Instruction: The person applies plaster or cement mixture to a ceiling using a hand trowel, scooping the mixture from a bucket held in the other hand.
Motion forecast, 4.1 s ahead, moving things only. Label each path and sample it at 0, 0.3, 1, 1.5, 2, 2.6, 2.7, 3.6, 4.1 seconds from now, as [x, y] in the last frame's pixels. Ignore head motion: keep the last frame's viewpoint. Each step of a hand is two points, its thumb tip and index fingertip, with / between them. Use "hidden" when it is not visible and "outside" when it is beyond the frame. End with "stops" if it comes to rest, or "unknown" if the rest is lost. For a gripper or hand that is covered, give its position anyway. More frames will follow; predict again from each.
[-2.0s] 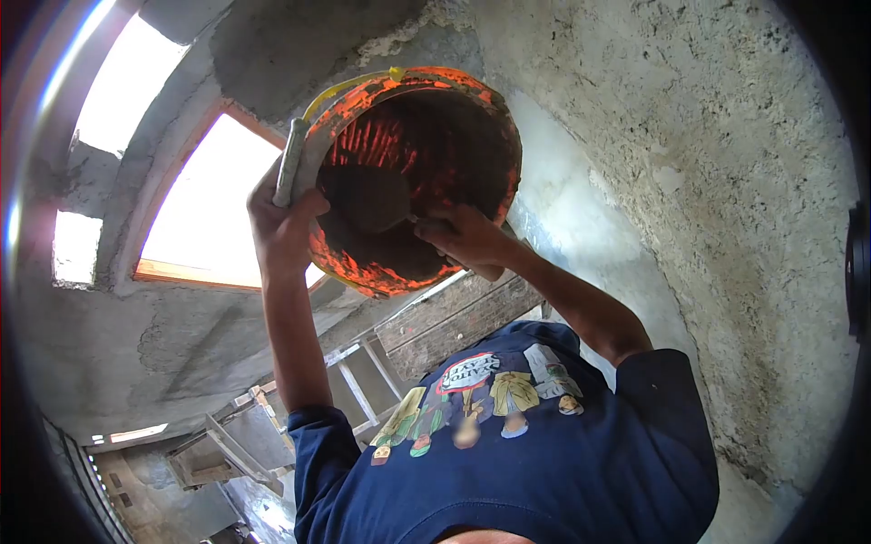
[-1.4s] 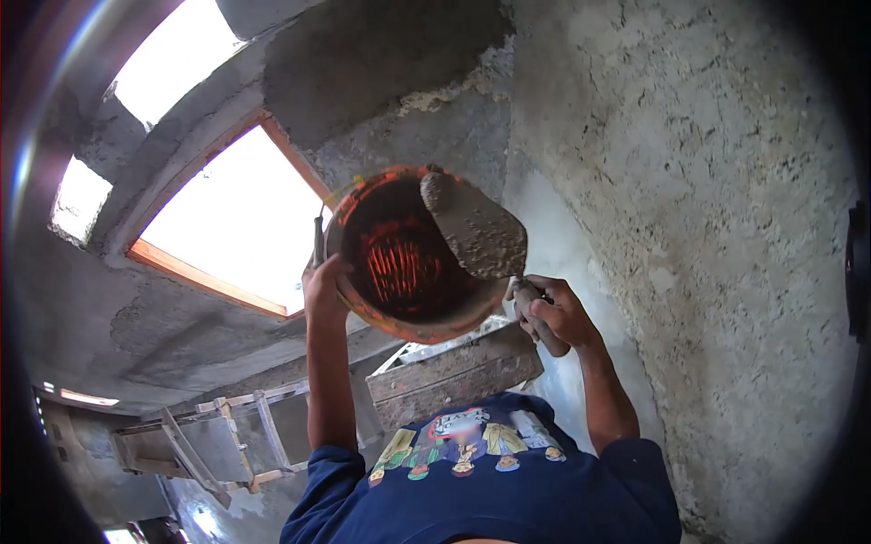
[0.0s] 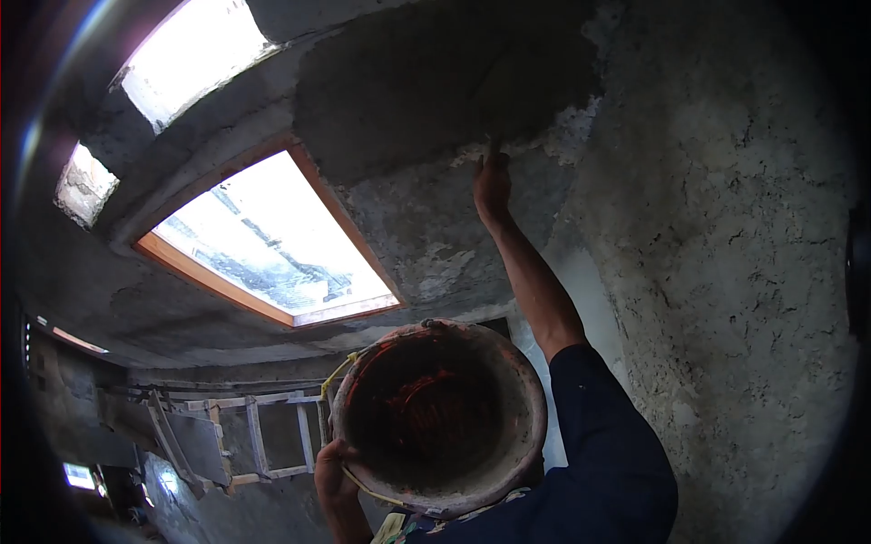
cement-covered hand trowel: [494, 128] [493, 157] [485, 134] [496, 153] [478, 142] [525, 137] [522, 145] [525, 152] [529, 145]
left hand: [342, 445]/[351, 432] [340, 440]/[349, 423] [341, 437]/[347, 428] [342, 441]/[346, 418] [344, 441]/[346, 412] [348, 440]/[350, 409] [349, 439]/[349, 408] [348, 441]/[346, 405] [356, 449]/[349, 413]
right hand: [481, 160]/[496, 136] [492, 198]/[506, 174] [467, 161]/[491, 138] [489, 188]/[511, 169] [473, 183]/[495, 158] [517, 170]/[532, 151] [516, 180]/[534, 161] [518, 183]/[541, 168] [518, 176]/[537, 162]

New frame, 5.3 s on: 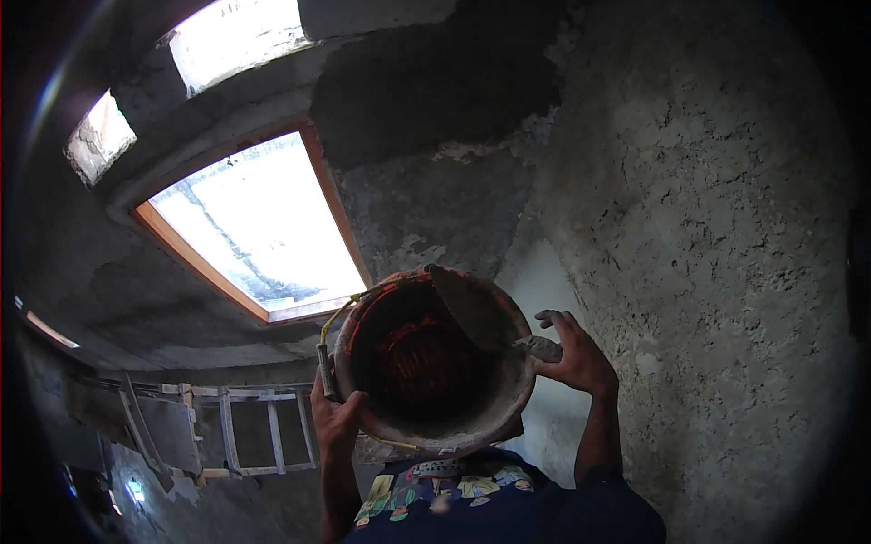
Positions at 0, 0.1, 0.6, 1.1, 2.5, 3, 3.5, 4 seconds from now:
orange cement-stained bucket with yellow handle: [434, 360] [437, 362] [456, 363] [457, 366] [432, 354] [434, 354] [461, 368] [460, 366]
cement-covered hand trowel: [495, 330] [498, 335] [520, 346] [523, 347] [515, 327] [488, 348] [521, 386] [512, 359]
left hand: [363, 394]/[342, 357] [366, 396]/[342, 357] [385, 392]/[363, 349] [389, 393]/[370, 351] [357, 373]/[343, 341] [352, 374]/[337, 344] [376, 392]/[356, 346] [374, 385]/[355, 347]
right hand: [532, 361]/[544, 319] [531, 367]/[542, 324] [543, 380]/[551, 344] [541, 382]/[553, 345] [519, 375]/[539, 334] [522, 381]/[523, 347] [564, 412]/[572, 372] [535, 373]/[538, 351]

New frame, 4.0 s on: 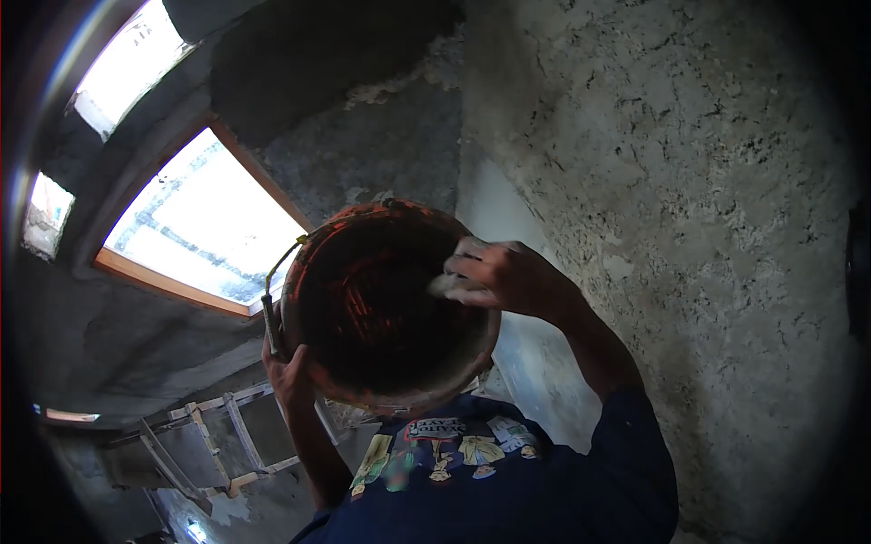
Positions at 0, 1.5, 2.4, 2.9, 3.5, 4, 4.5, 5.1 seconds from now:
orange cement-stained bucket with yellow handle: [391, 307] [395, 308] [407, 322] [422, 326] [423, 321] [415, 317] [406, 320] [405, 315]
cement-covered hand trowel: [429, 288] [428, 290] [474, 324] [469, 367] [441, 386] [453, 359] [438, 368] [399, 360]
left hand: [306, 346]/[284, 314] [329, 351]/[298, 300] [345, 363]/[321, 309] [353, 359]/[341, 304] [353, 352]/[337, 301] [347, 324]/[334, 296] [312, 335]/[304, 305] [301, 336]/[300, 306]
right hand: [460, 299]/[457, 274] [476, 291]/[488, 268] [521, 344]/[521, 313] [506, 398]/[501, 377] [467, 415]/[487, 388] [486, 385]/[499, 356] [466, 384]/[476, 367] [418, 383]/[436, 385]

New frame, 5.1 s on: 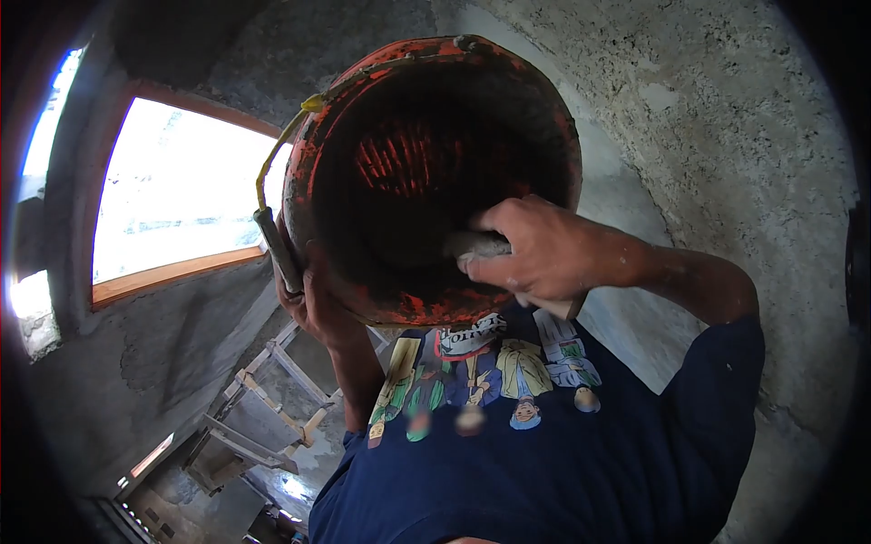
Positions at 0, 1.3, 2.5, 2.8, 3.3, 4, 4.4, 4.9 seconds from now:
orange cement-stained bucket with yellow handle: [433, 181] [413, 159] [420, 171] [424, 178] [424, 182] [420, 181] [421, 180] [415, 175]
cement-covered hand trowel: [444, 243] [475, 186] [499, 204] [501, 206] [498, 201] [486, 189] [479, 185] [470, 201]
left hand: [306, 257]/[291, 221] [313, 213]/[303, 178] [340, 209]/[319, 158] [349, 207]/[329, 156] [347, 203]/[329, 150] [322, 213]/[313, 169] [317, 215]/[310, 171] [307, 217]/[301, 179]
right hand: [480, 268]/[501, 264] [554, 193]/[507, 180] [564, 205]/[519, 183] [561, 209]/[536, 198] [558, 215]/[526, 180] [559, 200]/[528, 183] [553, 201]/[521, 180] [536, 214]/[506, 192]

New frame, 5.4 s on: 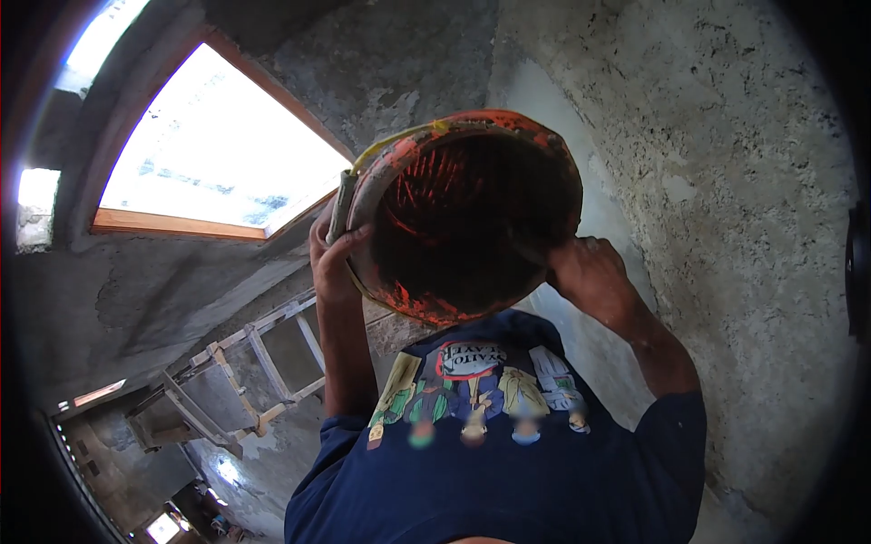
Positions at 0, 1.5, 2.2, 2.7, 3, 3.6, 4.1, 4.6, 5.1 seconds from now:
orange cement-stained bucket with yellow handle: [464, 218] [466, 213] [467, 218] [486, 228] [499, 235] [515, 236] [480, 202] [436, 142] [353, 184]
cement-covered hand trowel: [501, 242] [510, 251] [516, 253] [515, 264] [514, 246] [500, 261] [456, 235] [494, 192] [621, 57]
left hand: [356, 233]/[355, 187] [370, 229]/[370, 182] [382, 237]/[378, 185] [435, 253]/[423, 198] [432, 274]/[432, 214] [436, 267]/[439, 215] [346, 253]/[333, 181] [316, 165]/[320, 134] [264, 212]/[265, 189]
right hand: [570, 265]/[559, 252] [560, 278]/[534, 242] [563, 277]/[535, 238] [558, 283]/[542, 241] [545, 277]/[532, 259] [533, 273]/[533, 283] [493, 261]/[484, 275] [536, 281]/[521, 270] [584, 96]/[576, 85]

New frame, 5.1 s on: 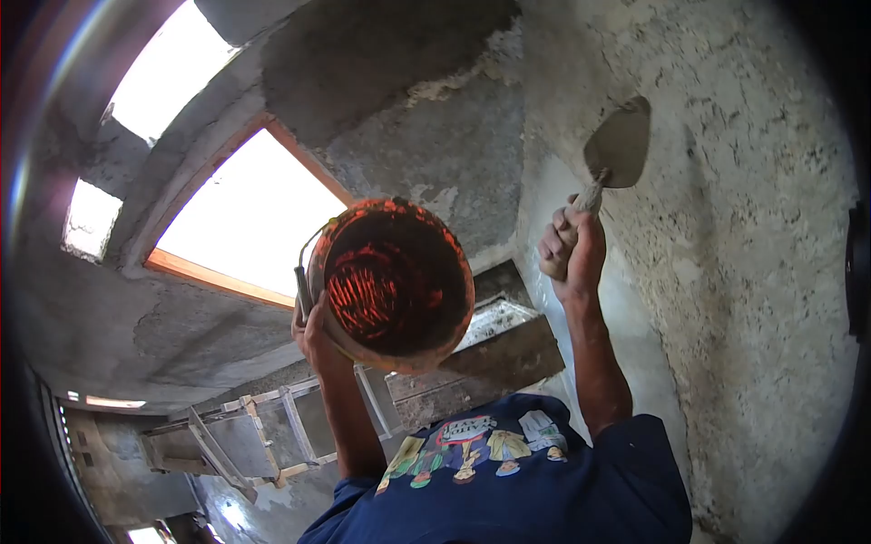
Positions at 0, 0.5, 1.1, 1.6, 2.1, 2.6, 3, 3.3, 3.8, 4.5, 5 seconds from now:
orange cement-stained bucket with yellow handle: [391, 286] [347, 313] [348, 311] [359, 300] [358, 302] [373, 298] [374, 293] [376, 292] [453, 281] [501, 302] [505, 306]
cement-covered hand trowel: [608, 166] [553, 140] [444, 125] [424, 94] [406, 83] [403, 110] [400, 105] [415, 160] [527, 270] [560, 291] [561, 279]
left hand: [318, 300]/[319, 280] [288, 350]/[283, 338] [288, 346]/[285, 337] [299, 330]/[296, 320] [302, 327]/[298, 318] [312, 327]/[307, 316] [316, 320]/[312, 305] [314, 320]/[311, 303] [372, 301]/[377, 280] [395, 307]/[408, 290] [417, 319]/[406, 295]
right hand: [576, 210]/[571, 198] [478, 91]/[512, 92] [423, 143]/[431, 140] [425, 103]/[419, 113] [402, 93]/[393, 107] [405, 120]/[402, 136] [401, 113]/[399, 132] [433, 172]/[440, 189] [566, 295]/[576, 254] [616, 307]/[606, 260] [600, 315]/[598, 260]

